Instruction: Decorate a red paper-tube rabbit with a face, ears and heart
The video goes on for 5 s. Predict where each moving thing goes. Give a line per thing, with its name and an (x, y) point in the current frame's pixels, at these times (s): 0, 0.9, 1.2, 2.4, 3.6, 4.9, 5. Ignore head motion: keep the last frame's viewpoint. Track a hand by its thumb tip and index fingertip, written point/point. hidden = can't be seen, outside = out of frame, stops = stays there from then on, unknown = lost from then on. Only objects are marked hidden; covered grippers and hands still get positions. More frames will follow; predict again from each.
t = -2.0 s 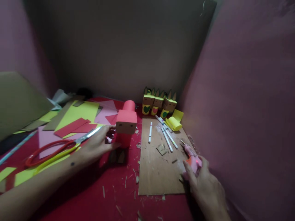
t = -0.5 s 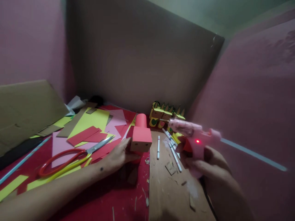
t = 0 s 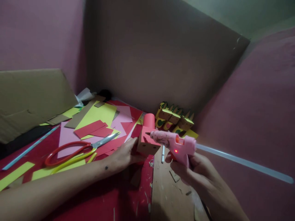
pink hot glue gun: (179, 145) (176, 145) (176, 144) (179, 145) (180, 145) (194, 150) (192, 150)
right hand: (170, 160)/(171, 167) (167, 158)/(172, 170) (165, 158)/(171, 169) (168, 159)/(174, 170) (171, 160)/(180, 172) (187, 156)/(182, 167) (188, 155)/(180, 166)

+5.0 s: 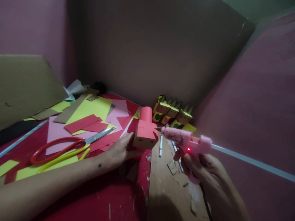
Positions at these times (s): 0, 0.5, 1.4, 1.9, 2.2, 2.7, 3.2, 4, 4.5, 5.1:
pink hot glue gun: (191, 144) (188, 143) (186, 143) (191, 145) (192, 145) (209, 152) (203, 175) stops
cardboard rabbit ear: (122, 171) (122, 171) (122, 171) (122, 171) (122, 171) (122, 171) (122, 171) (121, 153) (121, 156) (128, 122)
cardboard rabbit ear: (132, 173) (132, 173) (132, 173) (132, 173) (132, 173) (132, 173) (132, 173) (132, 175) (158, 171) (174, 137)
left hand: (143, 153)/(144, 139) (144, 153)/(145, 138) (144, 153)/(146, 138) (144, 153)/(145, 138) (145, 153)/(145, 139) (142, 153)/(143, 141) (129, 148)/(128, 143) (125, 160)/(124, 161) (124, 163)/(124, 158) (129, 125)/(127, 129)
right hand: (186, 149)/(178, 161) (185, 150)/(175, 162) (176, 150)/(172, 158) (180, 153)/(180, 167) (180, 156)/(183, 166) (192, 161)/(188, 159) (208, 185)/(207, 171) (128, 179)/(130, 170) (155, 172)/(155, 164) (175, 135)/(175, 134)

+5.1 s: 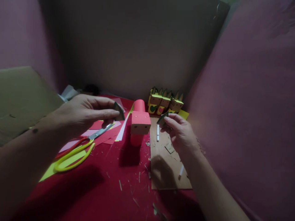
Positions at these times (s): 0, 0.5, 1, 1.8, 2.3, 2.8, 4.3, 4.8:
cardboard rabbit ear: (119, 111) (135, 107) (136, 109) stops
cardboard rabbit ear: (162, 119) (150, 109) (150, 110) (147, 111) (147, 111) stops
left hand: (121, 115)/(121, 119) (137, 110)/(137, 112) (138, 112)/(138, 114) (138, 112)/(138, 115) (138, 112)/(139, 115) (137, 112)/(139, 115) (136, 112)/(136, 116) (136, 113)/(134, 117)
right hand: (163, 118)/(164, 118) (150, 108)/(151, 106) (150, 108)/(150, 108) (147, 109)/(147, 109) (146, 109)/(147, 108) stops

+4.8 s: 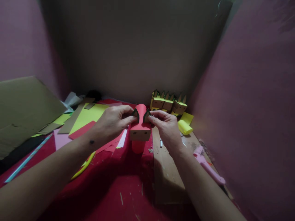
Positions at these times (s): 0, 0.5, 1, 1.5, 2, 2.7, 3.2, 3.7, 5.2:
left hand: (137, 118)/(136, 123) (137, 118)/(136, 122) (138, 118)/(136, 122) (134, 118)/(132, 116) (137, 132)/(132, 117) (137, 135)/(131, 116) (136, 132)/(130, 116) (136, 118)/(134, 115) (138, 120)/(136, 124)
right hand: (146, 116)/(147, 114) (147, 116)/(147, 116) (147, 116)/(147, 116) (150, 114)/(149, 117) (156, 117)/(152, 117) (148, 130)/(151, 117) (149, 129)/(149, 119) (151, 116)/(150, 117) (149, 119)/(150, 123)

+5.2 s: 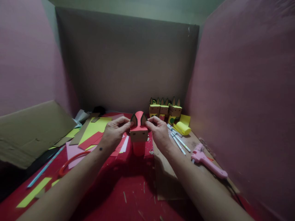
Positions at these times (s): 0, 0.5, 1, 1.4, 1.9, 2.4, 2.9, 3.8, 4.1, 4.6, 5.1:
red paper-tube rabbit: (139, 133) (139, 133) (139, 133) (141, 133) (144, 130) (143, 131) (142, 131) stops
cardboard rabbit ear: (134, 121) (133, 120) (134, 119) (136, 119) (141, 117) (137, 118) (136, 118) stops
cardboard rabbit ear: (143, 120) (143, 120) (144, 119) (146, 119) (151, 117) (147, 117) (145, 117) stops
left hand: (135, 123)/(134, 126) (133, 122)/(133, 126) (129, 137)/(130, 129) (137, 151)/(140, 142) (138, 150)/(143, 143) unknown
right hand: (144, 121)/(146, 125) (146, 121)/(145, 123) (150, 133)/(149, 126) (138, 141)/(139, 138) (136, 149)/(140, 138) (137, 143)/(138, 138) (140, 151)/(138, 140) (137, 142)/(138, 137) (150, 128)/(151, 125) (174, 115)/(176, 113) (163, 124)/(166, 121)

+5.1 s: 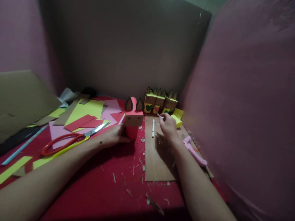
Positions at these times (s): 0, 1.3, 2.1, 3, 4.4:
white marker with green tip: hidden (170, 115) (183, 116) (162, 161) (149, 128)
white marker cap: hidden (169, 111) (169, 111) (137, 162) (122, 142)
right hand: (157, 116)/(160, 113) (168, 115)/(169, 114) (175, 109)/(177, 113) (149, 153)/(156, 164) (141, 133)/(143, 125)

